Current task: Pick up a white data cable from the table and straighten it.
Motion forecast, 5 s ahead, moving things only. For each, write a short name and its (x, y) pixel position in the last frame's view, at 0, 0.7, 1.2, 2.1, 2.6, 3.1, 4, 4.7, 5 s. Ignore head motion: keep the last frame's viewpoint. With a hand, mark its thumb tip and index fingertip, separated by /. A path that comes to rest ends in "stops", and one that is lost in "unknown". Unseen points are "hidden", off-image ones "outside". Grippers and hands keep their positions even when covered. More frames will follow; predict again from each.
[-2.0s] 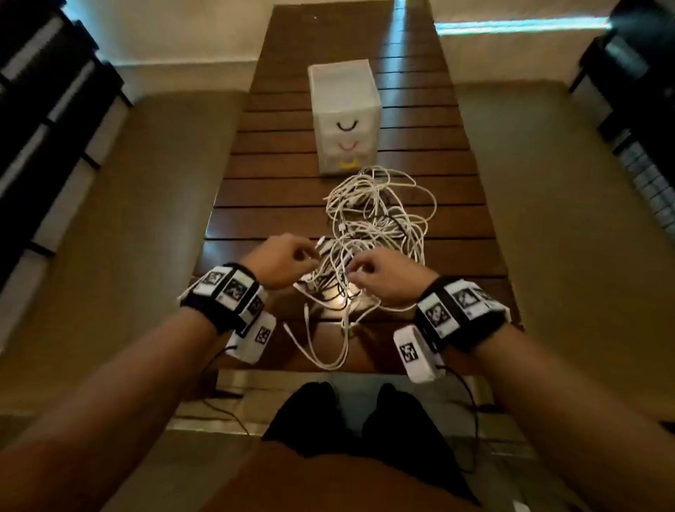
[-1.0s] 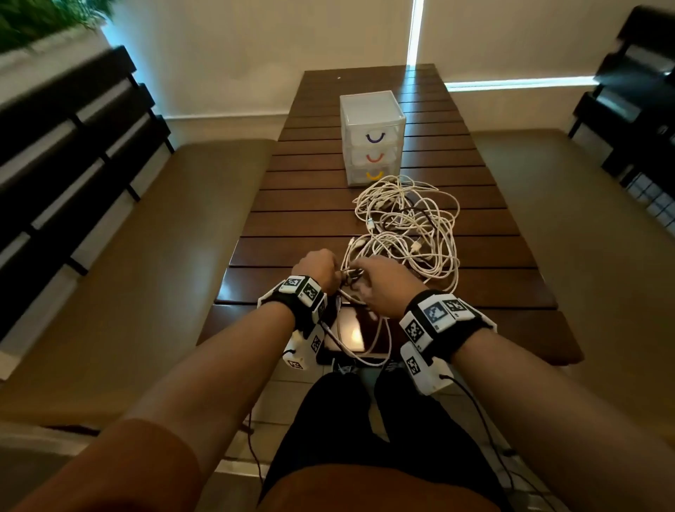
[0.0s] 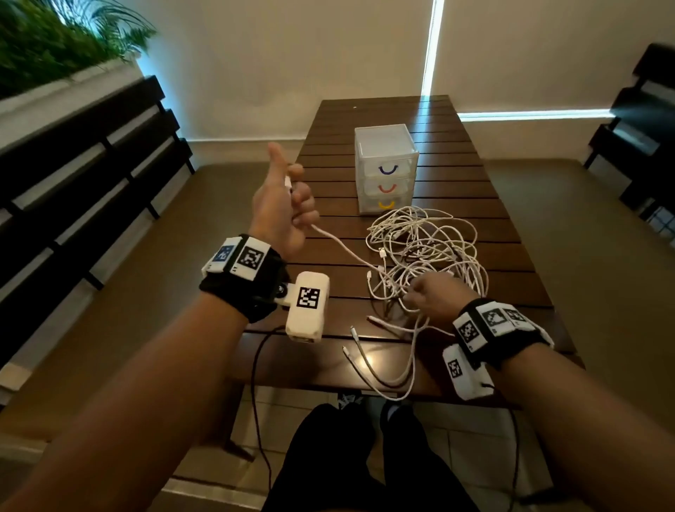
white data cable: (343, 245) (349, 277) (322, 264) (324, 177) (265, 220) (291, 230) (486, 483) (466, 388) (435, 396)
tangle of white cables: (422, 253) (402, 255) (403, 254) (410, 264) (404, 255) (413, 262) (420, 259) stops
left hand: (282, 146)/(302, 174) (376, 239)/(386, 252) (356, 216)/(372, 225) (381, 231)/(394, 243) (339, 211)/(357, 226) (377, 211)/(393, 231) (549, 353)/(551, 371) (454, 299)/(456, 305) (386, 279)/(405, 301)
right hand: (403, 297)/(409, 305) (386, 302)/(385, 281) (390, 261)/(388, 238) (386, 306)/(392, 271) (411, 270)/(403, 238) (407, 269)/(404, 233) (541, 458)/(533, 382) (502, 421)/(507, 450) (486, 455)/(475, 460)

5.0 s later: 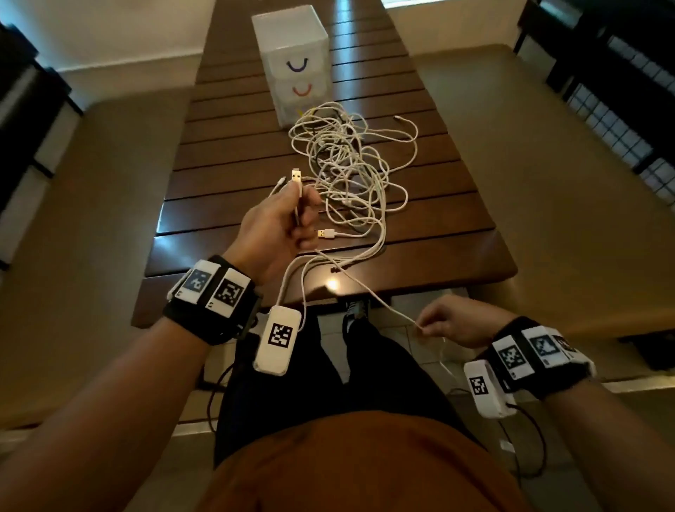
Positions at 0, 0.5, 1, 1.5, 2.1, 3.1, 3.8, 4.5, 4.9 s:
white data cable: (367, 290) (309, 296) (314, 294) (292, 329) (283, 298) (267, 273) (268, 252) (295, 243) (298, 240)
white data cable: (364, 234) (328, 235) (326, 256) (287, 287) (246, 170) (340, 180) (331, 148) (339, 167) (371, 139)
tangle of white cables: (346, 169) (346, 169) (346, 169) (346, 169) (346, 169) (323, 172) (320, 178) (335, 178) (325, 179)
left hand: (298, 182)/(320, 201) (246, 191)/(265, 207) (303, 205)/(309, 203) (262, 256)/(269, 267) (228, 224)/(239, 238) (244, 158)/(258, 150) (266, 153)/(279, 155) (317, 162)/(322, 137) (320, 156)/(331, 161)
right hand: (420, 331)/(413, 338) (330, 239)/(334, 230) (302, 201)/(305, 195) (303, 289)/(296, 279) (279, 175)/(281, 176) (326, 155)/(320, 144) (330, 191)/(325, 173) (321, 153)/(315, 158) (314, 161)/(304, 129)

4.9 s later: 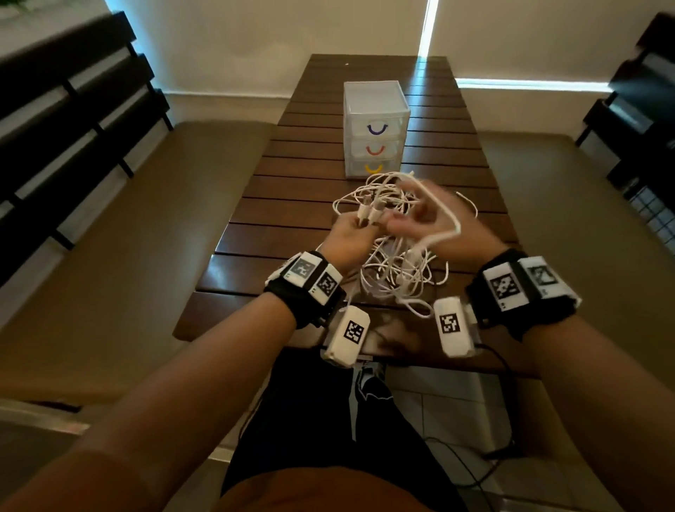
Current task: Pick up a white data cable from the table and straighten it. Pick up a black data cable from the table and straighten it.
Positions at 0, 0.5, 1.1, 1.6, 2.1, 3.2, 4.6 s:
white data cable: (350, 290) (322, 291) (427, 343) (525, 346) (498, 369) (457, 395) (335, 349)
white data cable: (448, 216) (469, 235) (479, 491) (527, 351) (502, 373) (465, 398) (347, 357)
tangle of white cables: (395, 243) (399, 234) (400, 221) stops
left hand: (391, 218)/(399, 223) (359, 206)/(373, 218) (511, 300)/(525, 306) (574, 289)/(559, 313) (541, 241)/(530, 278) (482, 272)/(489, 336) (285, 219)/(304, 249)
right hand: (387, 223)/(385, 194) (412, 231)/(409, 204) (524, 388)/(516, 386) (494, 346)/(483, 360) (510, 417)/(511, 447) (490, 301)/(483, 275) (369, 255)/(362, 262)

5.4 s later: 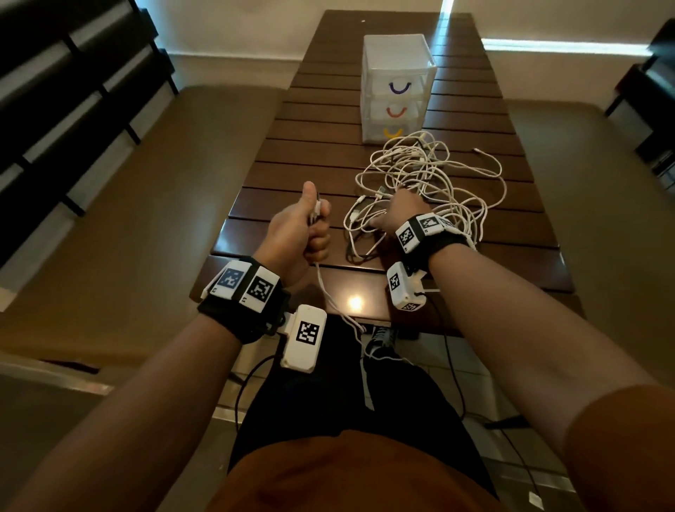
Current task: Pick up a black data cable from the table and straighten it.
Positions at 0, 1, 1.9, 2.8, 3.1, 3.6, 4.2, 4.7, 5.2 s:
white data cable: (332, 301) (347, 298) (366, 330) (351, 307) (362, 313) (373, 313) (382, 334) (353, 309) (366, 322)
white data cable: (337, 308) (354, 301) (369, 335) (357, 315) (366, 320) (377, 319) (386, 340) (358, 315) (370, 327)
black data cable: (364, 248) (349, 217) (396, 208) (286, 167) (289, 172) (332, 149) (459, 105) (382, 72) (452, 32)
tangle of white cables: (422, 185) (422, 185) (428, 206) (404, 190) (417, 189) (417, 205) (412, 199) stops
left hand: (311, 181)/(326, 213) (341, 149)/(333, 181) (384, 185)/(397, 172) (360, 152)/(372, 151) (371, 144)/(389, 146) (416, 189)/(417, 154) (421, 186)/(422, 195) (362, 155)/(368, 160) (395, 194)/(402, 173)
right hand: (369, 221)/(391, 212) (365, 227)/(367, 250) (425, 185)/(419, 176) (428, 186)/(419, 175) (386, 201)/(385, 204) (424, 178)/(425, 160) (411, 188)/(420, 155) (449, 192)/(463, 189) (404, 182)/(396, 182)

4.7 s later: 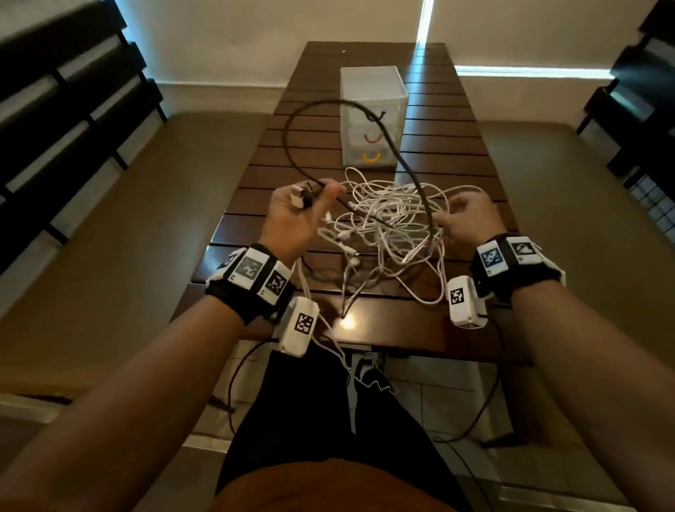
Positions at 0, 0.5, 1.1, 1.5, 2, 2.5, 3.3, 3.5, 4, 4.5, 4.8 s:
white data cable: (330, 336) (344, 348) (356, 366) (342, 343) (326, 325) (355, 351) (314, 314) (321, 322) (348, 341) (423, 366) (493, 355)
white data cable: (335, 342) (348, 353) (360, 370) (347, 348) (331, 330) (360, 353) (322, 319) (328, 325) (355, 345) (425, 373) (503, 356)
black data cable: (353, 106) (414, 71) (396, 65) (354, 80) (324, 100) (330, 166) (316, 149) (337, 157) (457, 144) (559, 287) (596, 348)
left hand: (334, 185)/(341, 189) (369, 220)/(375, 200) (383, 234)/(388, 221) (341, 197)/(349, 204) (337, 183)/(350, 187) (385, 205)/(385, 202) (315, 165)/(326, 180) (352, 181)/(359, 198) (438, 244)/(442, 247) (532, 238)/(545, 236) (576, 232)/(601, 240)
right hand: (424, 215)/(437, 212) (377, 209)/(369, 210) (362, 221)/(360, 207) (416, 249)/(409, 246) (366, 219)/(363, 207) (362, 176)/(355, 181) (412, 225)/(430, 190) (404, 208)/(396, 147) (466, 180)/(475, 106) (596, 292)/(584, 285) (632, 364)/(627, 355)

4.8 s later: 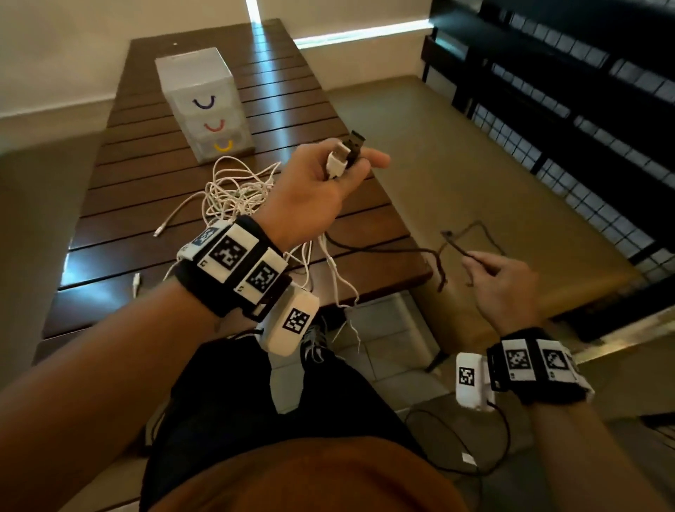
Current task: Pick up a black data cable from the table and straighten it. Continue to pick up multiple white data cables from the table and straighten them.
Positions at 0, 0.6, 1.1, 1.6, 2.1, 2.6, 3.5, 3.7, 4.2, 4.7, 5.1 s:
white data cable: (337, 290) (380, 295) (400, 284) (396, 307) (389, 301) (397, 317) (394, 297) (397, 262) (385, 287) (346, 334) (284, 344)
white data cable: (346, 287) (387, 303) (403, 287) (400, 312) (393, 306) (402, 322) (397, 303) (400, 266) (392, 291) (351, 338) (291, 346)
black data cable: (427, 253) (418, 302) (407, 287) (412, 321) (408, 313) (420, 324) (415, 316) (400, 263) (394, 299) (355, 335) (279, 336)
left hand: (361, 159)/(382, 160) (401, 186)/(419, 215) (401, 171)/(407, 210) (429, 208)/(445, 230) (416, 224)/(424, 236) (419, 226)/(427, 243) (422, 189)/(433, 215) (397, 147)/(409, 178) (368, 139)/(384, 162) (368, 240)/(370, 258) (284, 258)/(287, 260)
right hand: (466, 256)/(464, 251) (440, 283)/(430, 285) (388, 313)/(417, 323) (434, 356)/(418, 341) (419, 197)/(411, 180) (420, 199)/(408, 182) (421, 189)/(418, 150) (415, 221)/(376, 261) (440, 355)/(442, 374) (382, 202)/(361, 216) (230, 237)/(236, 259)

